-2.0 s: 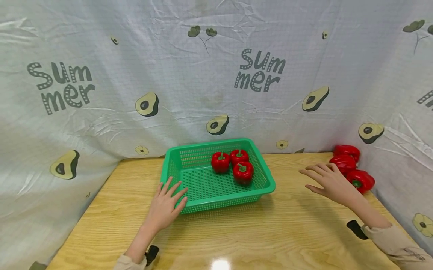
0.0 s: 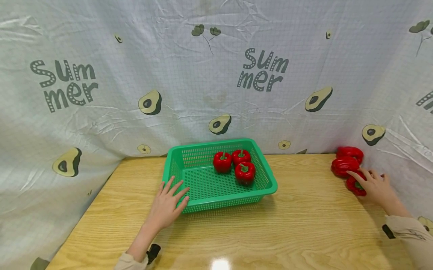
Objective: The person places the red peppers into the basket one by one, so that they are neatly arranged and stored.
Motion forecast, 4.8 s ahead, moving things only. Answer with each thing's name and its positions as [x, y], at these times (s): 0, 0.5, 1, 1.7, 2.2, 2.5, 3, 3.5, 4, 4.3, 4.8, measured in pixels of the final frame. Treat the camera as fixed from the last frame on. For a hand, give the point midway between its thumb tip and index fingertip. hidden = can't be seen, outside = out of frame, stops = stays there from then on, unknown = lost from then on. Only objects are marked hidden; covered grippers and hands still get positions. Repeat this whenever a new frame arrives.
red bell pepper: [360, 184] [359, 184] [360, 185] [353, 185] [339, 181] [329, 179] [313, 178] [294, 180] [280, 177] [269, 176] [247, 170]
right hand: [348, 183] [352, 181] [352, 186] [345, 186] [328, 183] [322, 182] [303, 180] [285, 182] [270, 178] [258, 178] [238, 171]

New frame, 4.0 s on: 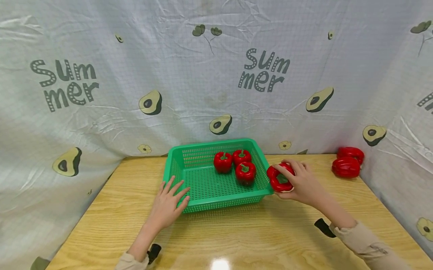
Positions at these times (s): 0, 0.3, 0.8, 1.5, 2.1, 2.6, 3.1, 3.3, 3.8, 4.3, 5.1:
red bell pepper: [281, 178] [270, 177] [248, 170] [231, 164] [226, 166] [226, 171] [226, 175] stops
right hand: [271, 179] [258, 179] [239, 172] [222, 165] [218, 168] [218, 174] [217, 182] [219, 181] [221, 179] [220, 178] [228, 173]

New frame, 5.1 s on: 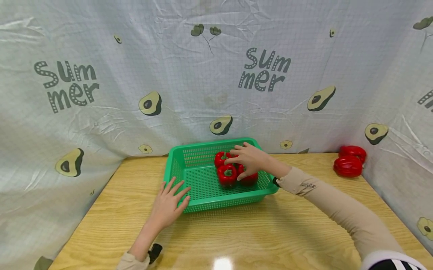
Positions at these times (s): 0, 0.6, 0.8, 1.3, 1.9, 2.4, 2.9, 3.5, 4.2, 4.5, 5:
right hand: [228, 172] [245, 173] [252, 175] [275, 177] [301, 175] [322, 169] [338, 166] [344, 166] [347, 171] stops

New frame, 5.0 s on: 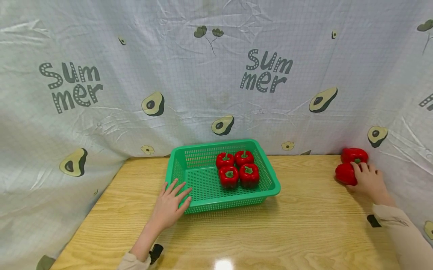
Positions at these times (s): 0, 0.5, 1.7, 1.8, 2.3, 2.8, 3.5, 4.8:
red bell pepper: [348, 174] [343, 176] [316, 169] [313, 168] [293, 165] [277, 162] [248, 155] [215, 155]
right hand: [346, 175] [342, 177] [307, 169] [304, 168] [287, 166] [268, 163] [238, 156] [205, 157]

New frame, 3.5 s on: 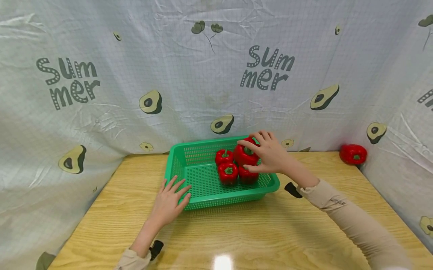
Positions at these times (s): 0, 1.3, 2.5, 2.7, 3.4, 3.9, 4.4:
red bell pepper: [248, 153] [214, 152] [205, 156] [204, 158] [205, 163] stops
right hand: [237, 154] [204, 155] [195, 157] [195, 160] [198, 165] [199, 163] [203, 160]

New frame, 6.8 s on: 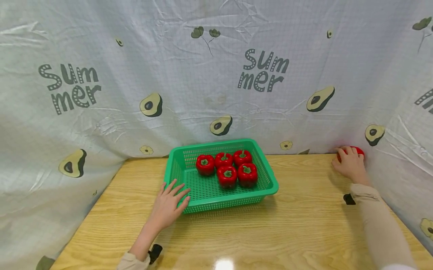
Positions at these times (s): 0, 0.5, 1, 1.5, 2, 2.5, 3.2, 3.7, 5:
red bell pepper: [350, 154] [348, 155] [349, 155] [349, 156] [339, 155] [337, 157] [337, 158] [333, 159] [286, 158]
right hand: [332, 155] [341, 155] [342, 159] [344, 161] [335, 156] [333, 155] [330, 159] [327, 160] [280, 159]

